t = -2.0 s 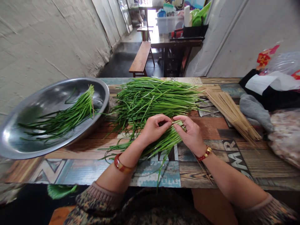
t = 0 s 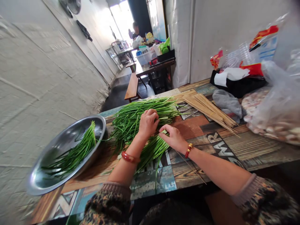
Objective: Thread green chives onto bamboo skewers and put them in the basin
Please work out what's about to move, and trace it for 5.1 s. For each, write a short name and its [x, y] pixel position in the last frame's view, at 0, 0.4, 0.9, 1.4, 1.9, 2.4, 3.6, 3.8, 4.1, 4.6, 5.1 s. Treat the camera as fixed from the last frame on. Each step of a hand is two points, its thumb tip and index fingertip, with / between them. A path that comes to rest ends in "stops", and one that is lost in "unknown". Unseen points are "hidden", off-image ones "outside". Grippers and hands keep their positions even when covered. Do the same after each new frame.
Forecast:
single green chive stalk: hidden [156, 125] [156, 128] [156, 129] [157, 129] [158, 130] [158, 133] hidden hidden hidden hidden
single green chive stalk: hidden hidden hidden hidden hidden hidden hidden hidden hidden [139, 126] [152, 127]
left hand: [158, 120]/[158, 120] [155, 127]/[158, 126] [156, 130]/[158, 131] [155, 131]/[158, 133] [155, 131]/[158, 133] [156, 132]/[158, 134] [157, 134]/[160, 135] [151, 131]/[154, 130] [137, 128]/[135, 128] [140, 128]/[142, 129] [152, 131]/[154, 129]

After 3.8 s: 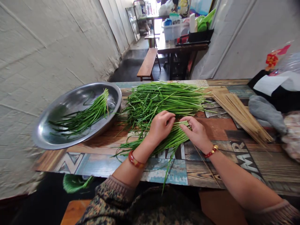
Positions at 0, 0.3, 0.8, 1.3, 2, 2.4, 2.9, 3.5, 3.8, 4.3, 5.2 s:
single green chive stalk: hidden hidden [161, 108] [174, 113] [170, 109] [173, 113] [178, 117] stops
left hand: [172, 117]/[174, 118] [156, 109]/[152, 109] [161, 110]/[162, 112] [173, 117]/[175, 116] [169, 112]/[171, 111] [175, 116]/[174, 114] [178, 120]/[178, 119] stops

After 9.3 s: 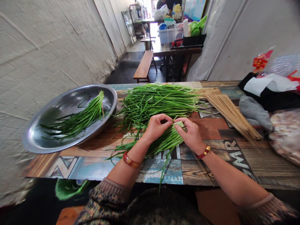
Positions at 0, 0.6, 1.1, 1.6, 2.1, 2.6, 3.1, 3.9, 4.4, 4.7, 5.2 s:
right hand: [176, 125]/[175, 122] [177, 126]/[177, 117] [176, 126]/[177, 116] [176, 126]/[173, 122] [176, 126]/[173, 122] [176, 126]/[173, 122] [176, 126]/[174, 123] [175, 127]/[175, 118] [175, 127]/[174, 116] [175, 127]/[175, 115] [176, 126]/[173, 123]

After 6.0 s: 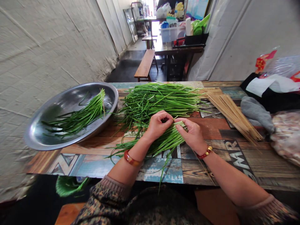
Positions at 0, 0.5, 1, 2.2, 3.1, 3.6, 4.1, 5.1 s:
bamboo skewer threaded with green chives: [169, 137] [169, 138] [169, 138] [171, 135] [166, 125] [173, 122] stops
left hand: [172, 119]/[173, 123] [172, 120]/[173, 122] [173, 122]/[173, 123] [176, 123]/[173, 125] [172, 112]/[168, 112] [176, 112]/[180, 103] [178, 108]/[178, 105] [173, 106]/[173, 105]
right hand: [177, 125]/[174, 122] [177, 125]/[175, 122] [177, 125]/[177, 115] [185, 118]/[178, 117] [188, 117]/[180, 117] [193, 116]/[188, 117] stops

